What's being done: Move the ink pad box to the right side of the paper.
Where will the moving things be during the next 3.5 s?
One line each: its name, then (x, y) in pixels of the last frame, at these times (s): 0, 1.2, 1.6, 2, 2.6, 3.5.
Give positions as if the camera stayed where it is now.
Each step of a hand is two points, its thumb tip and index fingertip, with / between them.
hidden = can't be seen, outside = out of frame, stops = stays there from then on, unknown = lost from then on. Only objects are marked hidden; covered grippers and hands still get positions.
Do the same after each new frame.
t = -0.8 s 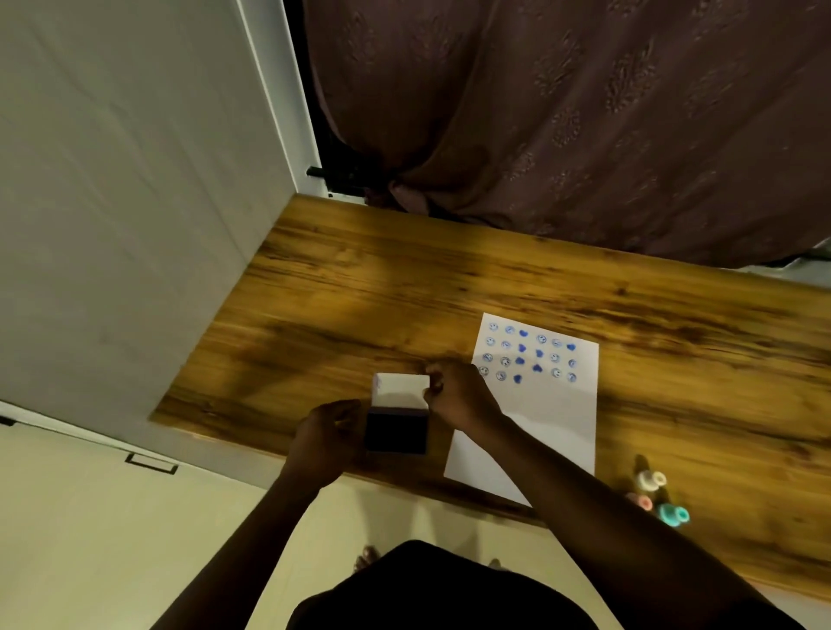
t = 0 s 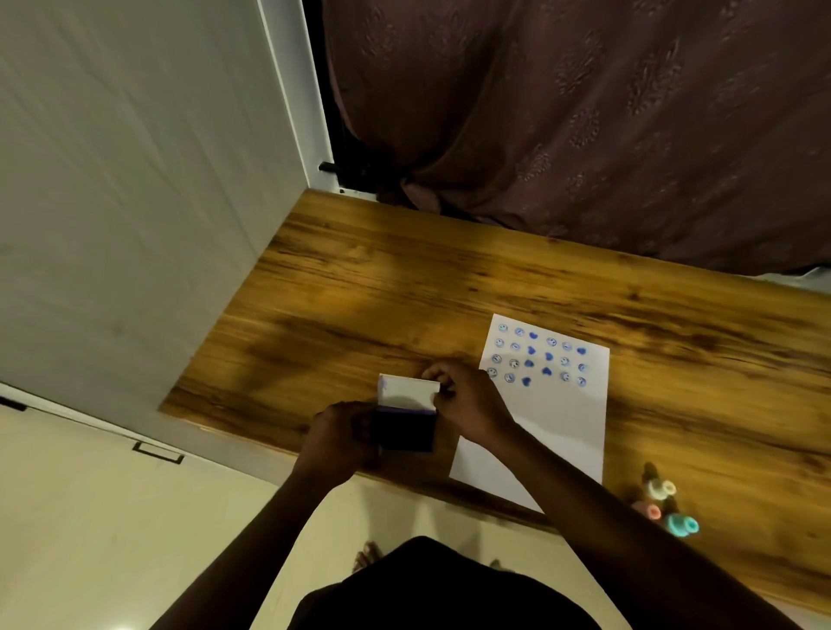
ink pad box with white lid: (406, 416) (406, 432) (404, 432) (416, 421) (593, 405) (672, 439)
left hand: (377, 450)/(378, 405) (378, 435)/(374, 425) (375, 439)/(371, 425) (384, 428)/(382, 411) (560, 400)/(552, 380) (642, 436)/(635, 421)
right hand: (435, 397)/(428, 378) (434, 433)/(433, 411) (435, 431)/(436, 421) (449, 423)/(449, 408) (639, 424)/(636, 402) (717, 446)/(720, 450)

